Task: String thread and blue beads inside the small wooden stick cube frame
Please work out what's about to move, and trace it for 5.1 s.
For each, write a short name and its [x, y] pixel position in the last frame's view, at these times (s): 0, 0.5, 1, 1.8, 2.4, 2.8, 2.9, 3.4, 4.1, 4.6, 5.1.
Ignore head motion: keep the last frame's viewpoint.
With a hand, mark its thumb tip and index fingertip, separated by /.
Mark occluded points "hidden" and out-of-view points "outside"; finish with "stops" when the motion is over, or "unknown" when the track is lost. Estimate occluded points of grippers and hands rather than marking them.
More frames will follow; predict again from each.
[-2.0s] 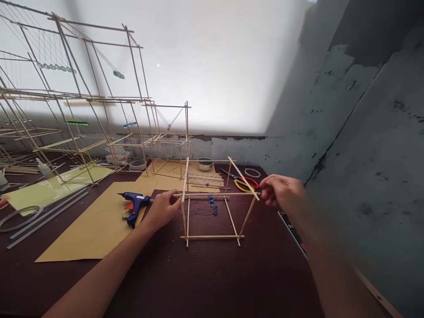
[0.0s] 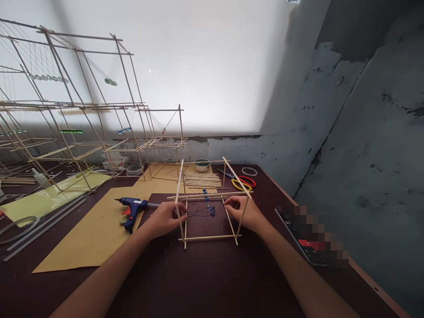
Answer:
right hand: [227, 207]/[224, 207] [228, 207]/[213, 207] [226, 206]/[211, 207] [231, 196]/[239, 212] [235, 197]/[239, 208] [234, 197]/[239, 208] [233, 197]/[237, 209] [228, 195]/[212, 212] [229, 195]/[209, 205] [228, 195]/[210, 207] [231, 191]/[219, 208]

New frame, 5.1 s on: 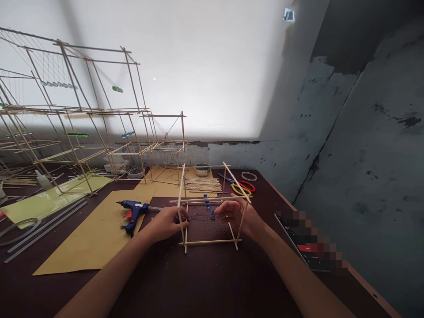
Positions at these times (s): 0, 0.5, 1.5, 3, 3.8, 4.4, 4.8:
blue bead on thread: [209, 209] [209, 209] [208, 212] [220, 219] [215, 224] [213, 225] hidden
right hand: [231, 195]/[219, 211] [232, 191]/[223, 202] [206, 210]/[207, 212] [218, 216]/[223, 214] [255, 181]/[257, 189] [224, 204]/[223, 205] [212, 213]/[210, 208]

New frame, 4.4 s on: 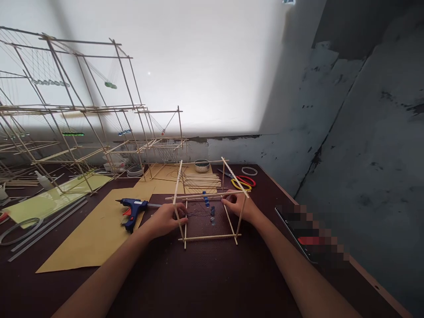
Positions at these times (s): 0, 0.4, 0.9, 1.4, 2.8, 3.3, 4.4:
small wooden stick cube frame: [209, 203] [209, 204] [208, 203] [208, 203] [209, 206] [205, 217] [195, 214]
left hand: [188, 220]/[187, 216] [187, 220]/[187, 216] [188, 220]/[187, 217] [185, 211]/[185, 210] [170, 186]/[167, 192] [165, 162]/[167, 167] [202, 156]/[202, 156]
right hand: [223, 199]/[223, 201] [212, 209]/[209, 204] [215, 210]/[212, 208] [220, 197]/[220, 206] [230, 155]/[234, 162] [258, 182]/[255, 187] [195, 227]/[193, 232]

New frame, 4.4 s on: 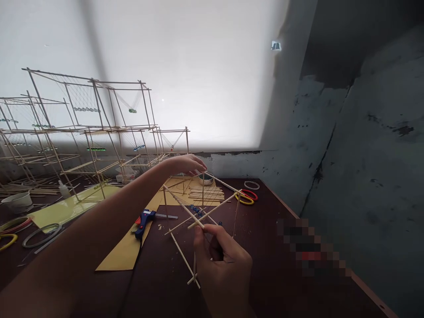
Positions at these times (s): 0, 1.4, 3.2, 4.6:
small wooden stick cube frame: [201, 221] [202, 212] stops
blue bead on thread: hidden hidden [203, 177] [219, 183]
right hand: [202, 229]/[200, 235] [213, 158]/[216, 166] [224, 169]/[225, 172] [229, 148]/[229, 154]

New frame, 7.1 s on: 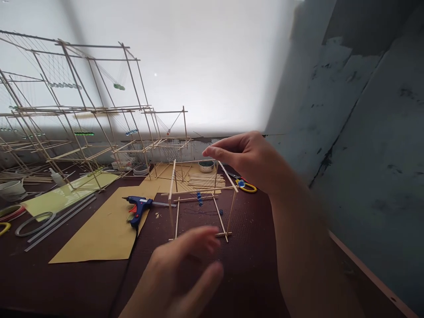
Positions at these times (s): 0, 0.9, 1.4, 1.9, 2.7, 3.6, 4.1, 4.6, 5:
blue bead on thread: [241, 184] [233, 190] [236, 188] [214, 187] [190, 189] [236, 194] [247, 184] [242, 183] [246, 182]
left hand: [219, 282]/[224, 239] [241, 298]/[238, 309] unknown
right hand: [204, 152]/[204, 158] [207, 131]/[199, 140] [204, 150]/[198, 154] [196, 135]/[189, 143] [189, 130]/[180, 138] [208, 145]/[197, 153] [222, 151]/[214, 153] [210, 160]/[209, 165] [211, 162]/[210, 168]

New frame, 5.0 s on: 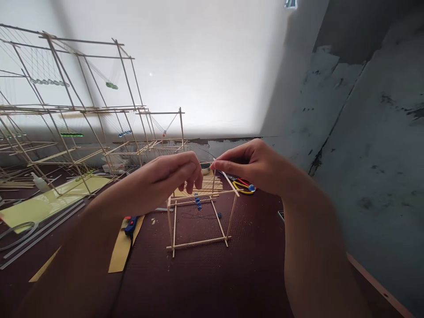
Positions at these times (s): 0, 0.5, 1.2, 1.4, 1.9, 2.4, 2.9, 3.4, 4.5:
blue bead on thread: [252, 187] [240, 190] [214, 172] [206, 177] [196, 194] [204, 200] [203, 199] [197, 195] [196, 195]
left hand: [197, 170]/[202, 186] [201, 168]/[198, 171] [166, 149]/[165, 155] [167, 155]/[164, 161] [174, 167]/[167, 176] [181, 176]/[176, 179] [178, 175]/[174, 179] [176, 179]/[169, 187] [173, 186]/[156, 194]
right hand: [215, 166]/[213, 173] [204, 177]/[204, 183] [219, 151]/[213, 158] [217, 157]/[212, 161] [214, 170]/[209, 170] [214, 168]/[210, 168] [215, 163]/[212, 166] [218, 176]/[217, 177] [226, 178]/[231, 182]

